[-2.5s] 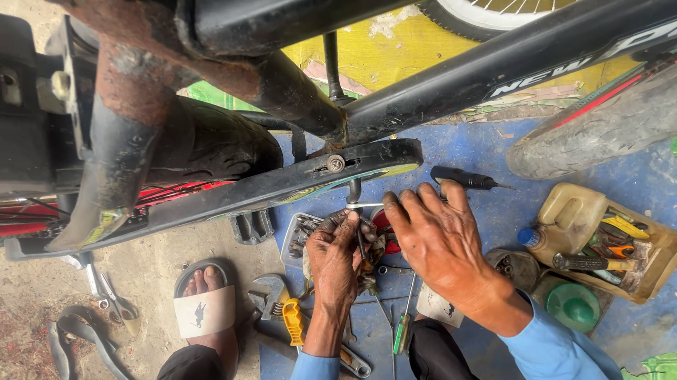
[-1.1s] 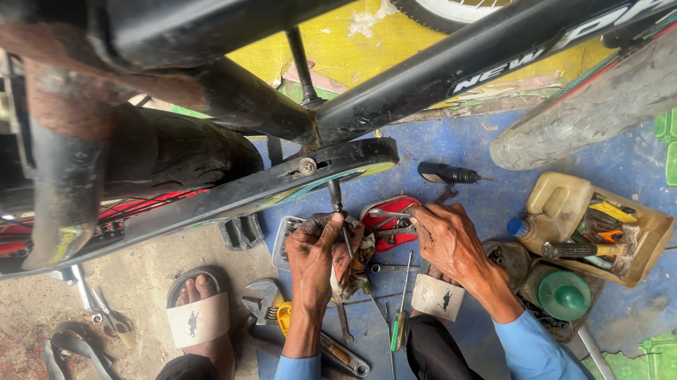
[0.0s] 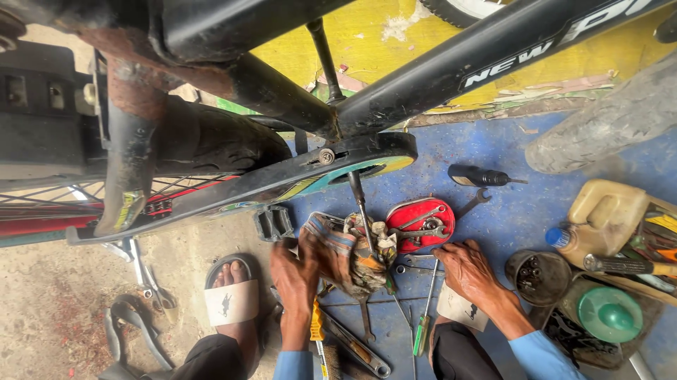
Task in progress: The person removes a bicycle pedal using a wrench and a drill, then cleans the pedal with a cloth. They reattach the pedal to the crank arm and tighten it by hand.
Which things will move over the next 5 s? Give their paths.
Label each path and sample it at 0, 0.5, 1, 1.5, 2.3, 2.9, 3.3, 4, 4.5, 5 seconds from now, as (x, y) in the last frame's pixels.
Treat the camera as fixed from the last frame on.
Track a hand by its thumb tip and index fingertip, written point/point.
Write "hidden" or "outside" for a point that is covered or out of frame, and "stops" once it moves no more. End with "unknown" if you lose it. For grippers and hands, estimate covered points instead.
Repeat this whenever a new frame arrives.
black bicycle pedal: (274, 223) (269, 224) (291, 264) (460, 279) (455, 257) stops
black oil bottle with thin nozzle: (478, 176) (478, 176) (478, 176) (490, 191) (547, 238) (546, 234) (546, 235) (546, 236) stops
small silver wrench: (425, 254) (443, 251) stops
left hand: (307, 237)/(282, 241) (279, 223)/(245, 216) (305, 265)/(297, 261) (446, 265)/(431, 243) (449, 250)/(433, 235) (453, 249)/(436, 237) (452, 248)/(435, 236) (452, 249)/(434, 235) (451, 247)/(434, 234) (447, 246)/(432, 233)
right hand: (450, 266)/(436, 253) (447, 265)/(434, 251) (470, 219)/(489, 206) (471, 199)/(484, 184) (559, 260)/(546, 224) (562, 256)/(549, 222) (559, 258)/(548, 222) (558, 259)/(547, 222) (554, 262)/(544, 223) (544, 259)/(540, 225)

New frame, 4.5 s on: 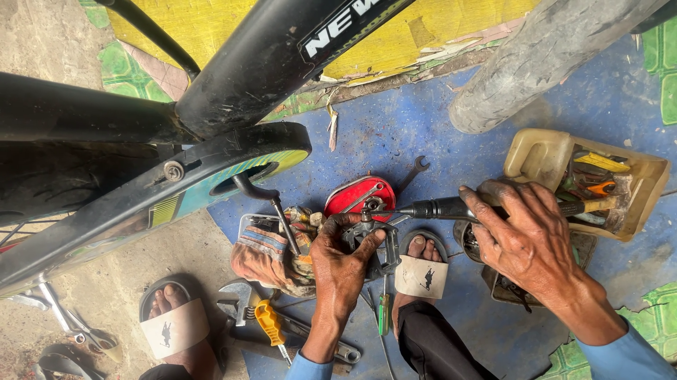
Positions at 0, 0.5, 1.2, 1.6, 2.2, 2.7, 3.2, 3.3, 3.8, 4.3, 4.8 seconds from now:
black bicycle pedal: (377, 249) (375, 248) (377, 266) (388, 287) (382, 325) outside outside outside outside outside outside
black oil bottle with thin nozzle: (465, 208) (463, 209) (519, 234) (637, 227) (525, 338) hidden hidden hidden hidden hidden hidden
left hand: (382, 232)/(365, 221) (378, 232)/(362, 220) (383, 252)/(366, 236) (389, 271)/(376, 249) (370, 312)/(356, 290) outside outside outside outside outside outside
right hand: (481, 226)/(466, 190) (472, 225)/(463, 192) (499, 246)/(509, 230) (605, 235)/(626, 225) (517, 338)/(532, 337) (503, 322)/(512, 314) outside outside outside outside unknown

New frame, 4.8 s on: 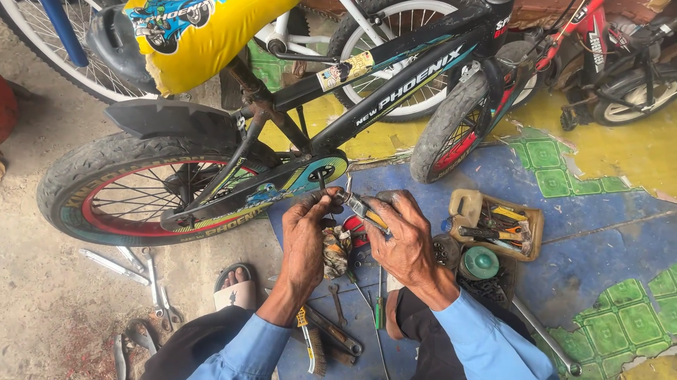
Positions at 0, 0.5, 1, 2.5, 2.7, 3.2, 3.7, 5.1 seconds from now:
black bicycle pedal: (366, 212) (367, 212) (370, 225) (364, 192) (365, 191) (381, 177) (344, 108) hidden
left hand: (326, 199)/(339, 192) (329, 199)/(344, 194) (338, 196)/(339, 205) (352, 212)/(347, 214) (339, 197)/(342, 206) (343, 200)/(340, 208) (316, 139)/(308, 130) (330, 123)/(330, 125)
right hand: (368, 222)/(368, 198) (365, 218)/(370, 198) (364, 230)/(365, 222) (363, 198)/(361, 201) (364, 199)/(362, 200) (374, 182)/(373, 185) (337, 119)/(338, 117) (301, 97)/(301, 84)

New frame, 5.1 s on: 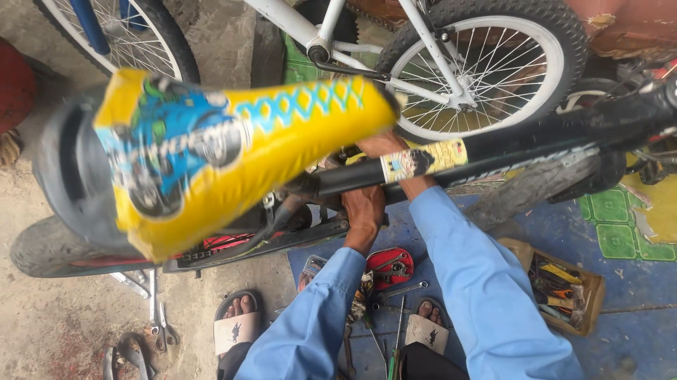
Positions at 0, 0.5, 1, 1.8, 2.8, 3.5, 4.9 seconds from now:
black bicycle pedal: hidden hidden hidden (339, 127) (343, 141) (339, 153) (337, 183)
black child's bicycle with yellow saddle: (333, 190) (333, 190) (333, 190) (333, 190) (368, 229) (351, 233) (352, 255)
left hand: (374, 171)/(372, 170) (375, 174)/(366, 170) (369, 190)/(370, 187) (245, 93)/(272, 87) (339, 141)/(331, 144) (344, 155)/(330, 150) (334, 182)/(317, 161)
right hand: (341, 133)/(343, 114) (352, 140)/(349, 125) (348, 140)/(346, 124) (333, 139)/(346, 139) (343, 163)/(346, 160) (338, 172)/(340, 171) (339, 194)/(339, 191)

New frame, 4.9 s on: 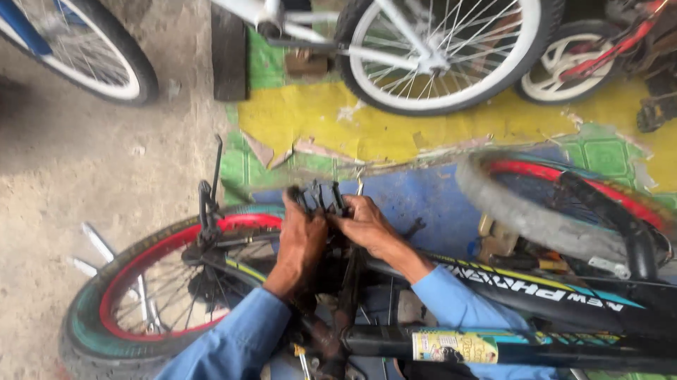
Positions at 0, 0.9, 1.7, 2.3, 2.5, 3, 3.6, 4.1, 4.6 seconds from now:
left hand: (317, 207)/(292, 181) (315, 198)/(316, 193) (336, 232)/(340, 225) (346, 231)/(334, 234) (344, 231)/(337, 235) (317, 239)/(330, 228) (347, 228)/(333, 231) (344, 228)/(334, 233) (347, 230)/(334, 237)
right hand: (327, 212)/(326, 204) (335, 219)/(336, 211) (339, 210)/(345, 206) (342, 215)/(347, 212) (341, 212)/(347, 207) (337, 203)/(348, 195) (337, 204)/(346, 198) (338, 205)/(346, 187) (339, 208)/(346, 191)

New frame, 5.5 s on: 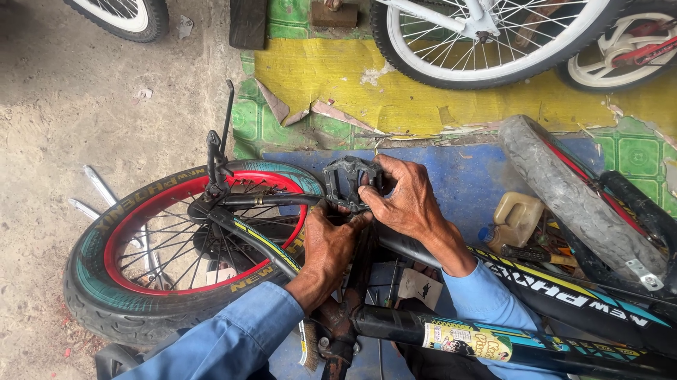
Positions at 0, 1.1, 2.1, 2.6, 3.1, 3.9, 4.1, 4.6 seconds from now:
left hand: (370, 215)/(347, 214) (333, 208)/(340, 204) (361, 216)/(356, 211) (339, 214)/(349, 210) (368, 214)/(352, 217) (331, 210)/(343, 206) (331, 207)/(343, 207) (357, 217)/(352, 211)

